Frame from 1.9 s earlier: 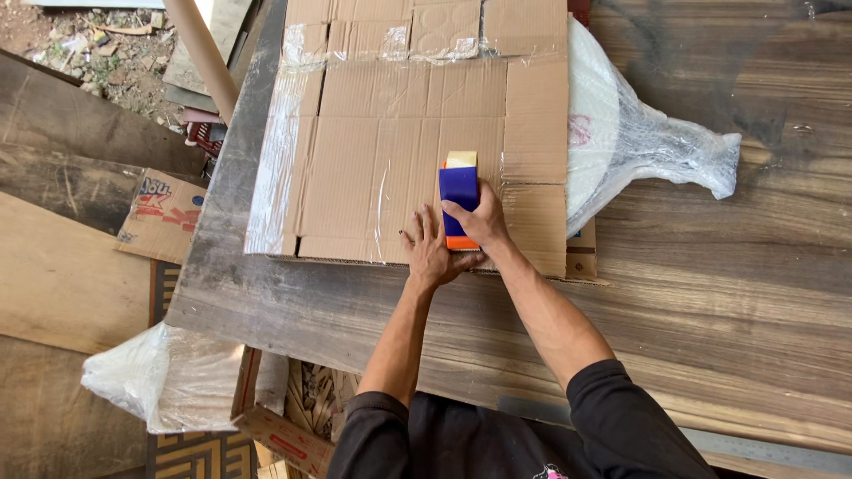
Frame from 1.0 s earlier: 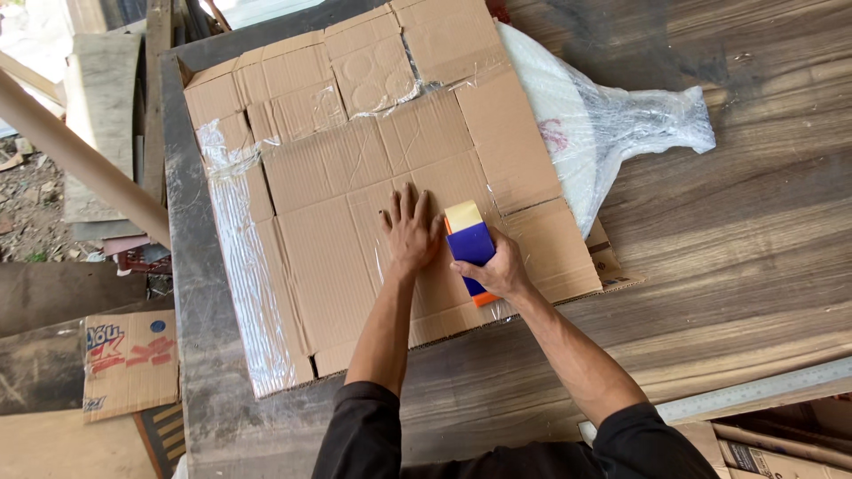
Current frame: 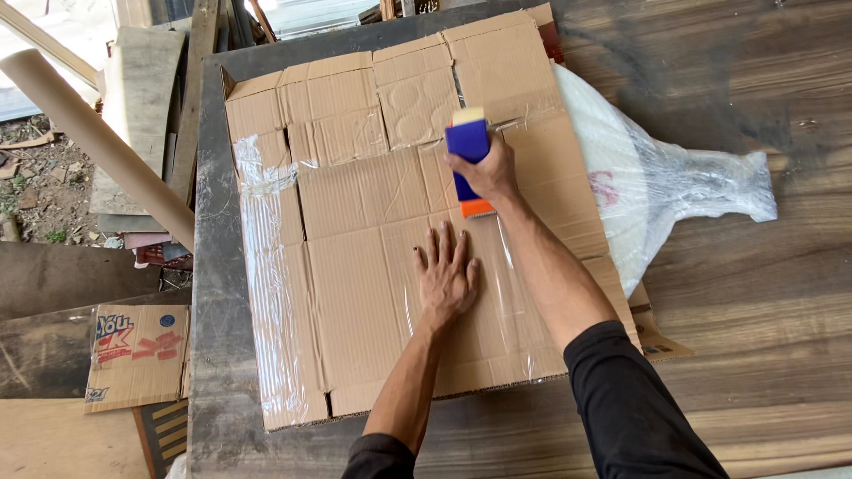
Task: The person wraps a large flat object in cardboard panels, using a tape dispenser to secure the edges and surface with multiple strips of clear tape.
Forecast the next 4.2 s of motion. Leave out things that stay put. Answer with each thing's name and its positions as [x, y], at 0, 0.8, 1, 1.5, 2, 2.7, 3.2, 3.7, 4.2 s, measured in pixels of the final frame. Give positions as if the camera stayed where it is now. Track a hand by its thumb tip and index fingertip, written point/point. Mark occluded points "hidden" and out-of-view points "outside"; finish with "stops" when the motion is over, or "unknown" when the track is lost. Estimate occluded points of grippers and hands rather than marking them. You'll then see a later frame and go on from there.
blue and orange tape dispenser: [469, 156] [479, 193] [479, 193] [479, 193] [479, 193] [464, 238] [459, 231] [451, 192] [441, 162]
large flat cardboard-wrapped package: [419, 213] [419, 213] [419, 213] [419, 221] [414, 239] [406, 269] stops
left hand: [477, 261]/[464, 233] [485, 260]/[457, 226] [489, 269]/[462, 231] [503, 265]/[463, 229] [485, 297]/[446, 256] [476, 287]/[447, 240] [476, 283]/[436, 227] [476, 252]/[431, 220] [481, 254]/[426, 218]
right hand: [442, 155]/[472, 142] [474, 249]/[498, 220] [474, 257]/[502, 227] [548, 246]/[588, 213] [543, 281]/[578, 255] [452, 256]/[481, 229] [442, 255]/[473, 220] [427, 188]/[456, 183] [421, 169]/[449, 161]

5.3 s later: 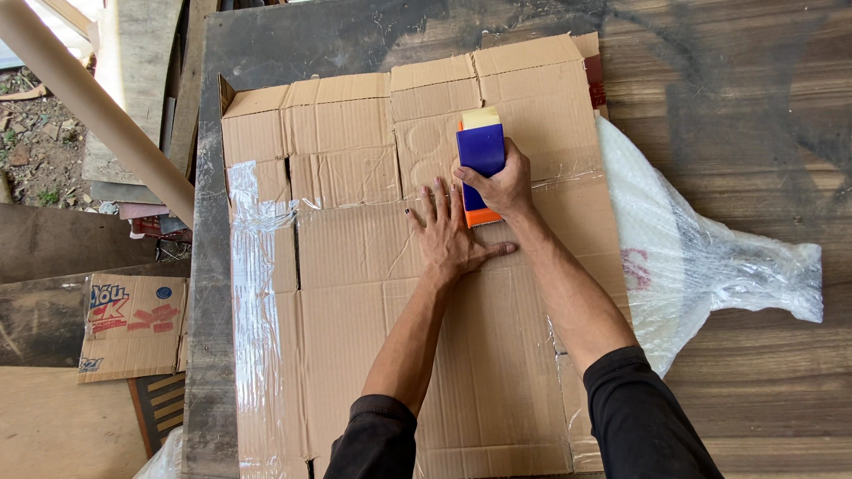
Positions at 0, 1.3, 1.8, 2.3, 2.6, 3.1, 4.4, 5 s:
blue and orange tape dispenser: [481, 160] [454, 81] [424, 93] [471, 83] [582, 132] [584, 256] [694, 393] [799, 416]
left hand: [517, 251]/[454, 187] [495, 201]/[456, 186] [457, 188]/[449, 177] [473, 176]/[466, 178] [486, 197]/[477, 162] [531, 208]/[476, 166] outside/[577, 405] [726, 457]/[726, 404]
right hand: [454, 166]/[485, 156] [431, 111]/[466, 91] [412, 156]/[435, 133] [439, 139]/[468, 123] [530, 170]/[570, 143] [538, 277]/[557, 256] [632, 387]/[659, 369] [731, 418]/[764, 400]

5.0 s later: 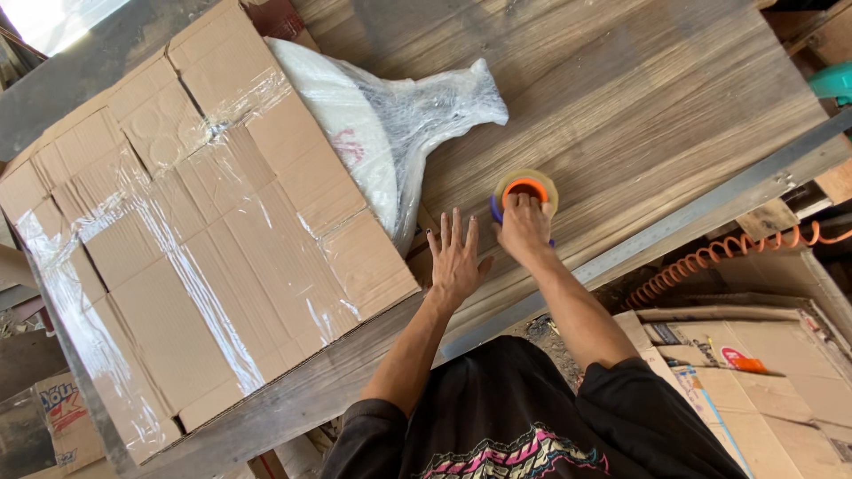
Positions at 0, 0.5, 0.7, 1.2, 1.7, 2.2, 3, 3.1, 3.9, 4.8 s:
large flat cardboard-wrapped package: [200, 220] [200, 220] [214, 236] [221, 206] [227, 187] [229, 159] [269, 116] [272, 111] [289, 109] [336, 96]
left hand: [491, 260]/[473, 219] [410, 290]/[360, 273] [372, 317]/[321, 310] [396, 260]/[345, 249] [231, 342]/[189, 364] [267, 347]/[249, 363] [186, 312]/[137, 330] [178, 312]/[134, 336] [174, 318]/[138, 340] [286, 331]/[249, 310]
right hand: [495, 230]/[513, 203] [410, 327]/[396, 266] [416, 304]/[391, 272] [417, 224]/[396, 199] [312, 322]/[335, 255] [269, 310]/[258, 256] [393, 273]/[349, 241] [361, 265]/[346, 214] [346, 274]/[314, 221] [290, 319]/[260, 296]

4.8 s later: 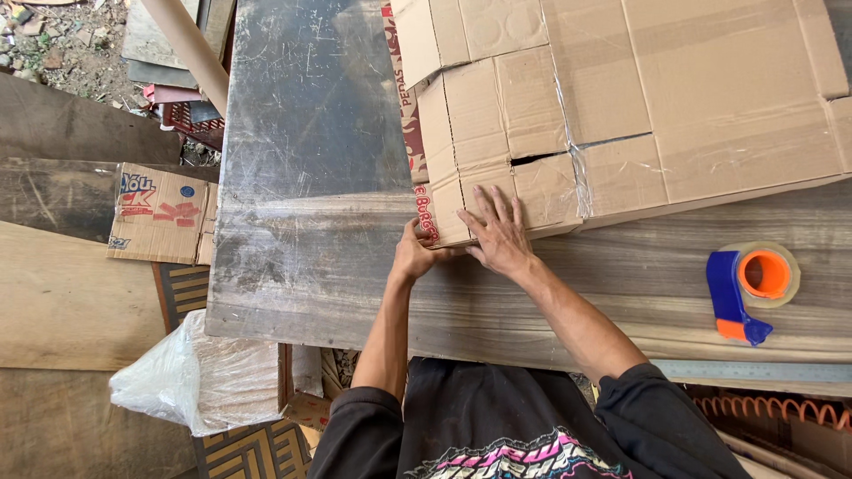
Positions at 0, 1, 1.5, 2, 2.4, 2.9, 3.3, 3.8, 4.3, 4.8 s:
large flat cardboard-wrapped package: [626, 73] [618, 88] [623, 80] [622, 83] [627, 75] [636, 76] [637, 68] [609, 68] [546, 77] [541, 77]
left hand: [456, 257]/[419, 218] [439, 256]/[443, 246] [427, 209]/[414, 206] [440, 228]/[433, 235] [473, 224]/[470, 239] [491, 196]/[485, 211] [453, 173]/[454, 186] [476, 231]/[481, 245] [580, 252]/[585, 269] [639, 236]/[657, 195]
right hand: [470, 250]/[460, 213] [460, 249]/[466, 208] [469, 246]/[465, 204] [466, 256]/[457, 223] [483, 245]/[473, 212] [497, 260]/[505, 219] [501, 257]/[505, 220] [564, 285]/[557, 250] [670, 246]/[672, 203] [675, 238]/[694, 201]

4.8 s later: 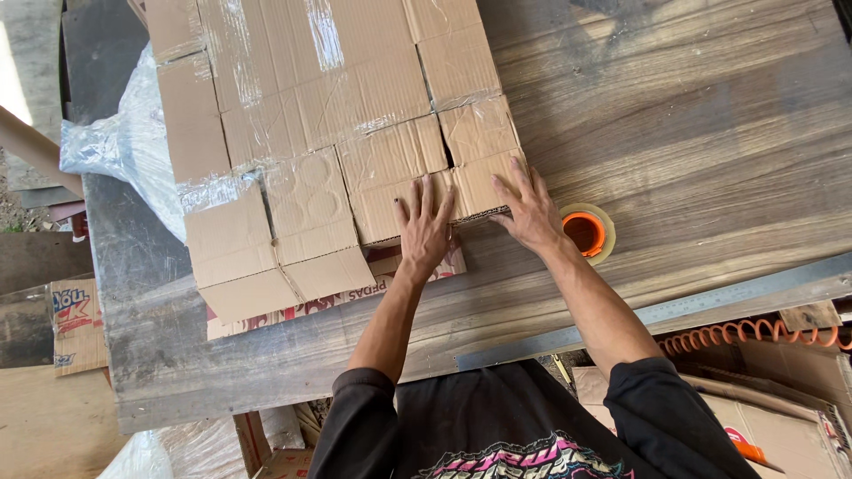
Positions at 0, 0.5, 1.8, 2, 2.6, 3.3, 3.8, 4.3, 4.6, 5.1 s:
blue and orange tape dispenser: [583, 237] [583, 237] [583, 237] [571, 235] [565, 249] [548, 208] [547, 203] [526, 155] [528, 163] [500, 121]
left hand: [455, 227]/[453, 186] [460, 231]/[448, 186] [473, 220]/[468, 180] [486, 222]/[472, 180] [482, 215]/[463, 176] [484, 240]/[481, 219] [503, 252]/[509, 252] [517, 264]/[518, 261] [499, 227]/[496, 223] [510, 217]/[508, 216]
right hand: [491, 219]/[493, 180] [494, 220]/[528, 159] [542, 218]/[559, 197] [535, 262]/[559, 242] [532, 266]/[550, 252] [533, 188]/[556, 194] [541, 177]/[556, 190] [500, 187]/[524, 159] [512, 210]/[529, 179] [484, 155]/[500, 126]

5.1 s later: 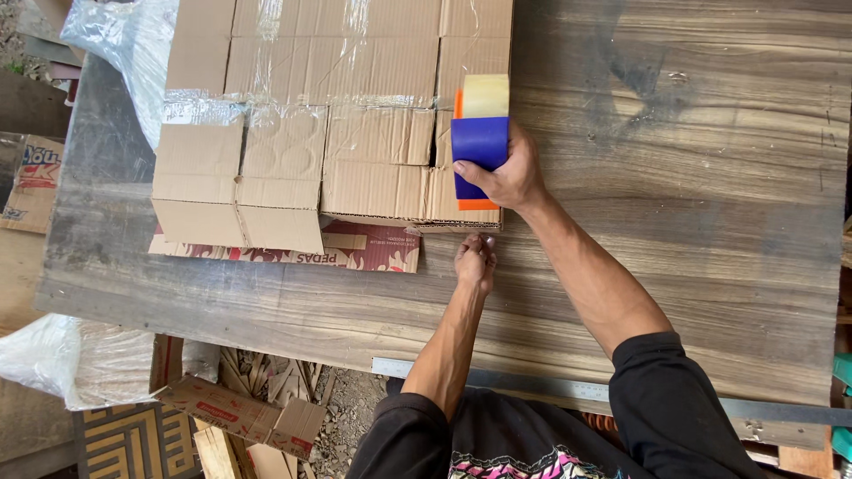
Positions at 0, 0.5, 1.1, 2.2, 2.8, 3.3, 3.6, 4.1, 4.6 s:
blue and orange tape dispenser: [481, 140] [477, 132] [497, 124] [492, 128] [473, 164] [480, 151] [485, 73] [475, 93] [472, 98]
left hand: [479, 237]/[477, 235] [477, 229]/[477, 239] [473, 241]/[449, 190] [511, 216]/[462, 170] [484, 242]/[446, 199] [487, 238]/[450, 175] [485, 246]/[446, 169] [480, 196]/[434, 161] [483, 186]/[439, 146]
right hand: [452, 166]/[478, 144] [453, 158]/[476, 136] [471, 132]/[491, 119] [468, 153]/[495, 129] [459, 206]/[483, 166] [460, 129]/[476, 135] [467, 50]/[479, 46] [446, 94]/[473, 85] [446, 100]/[471, 93]

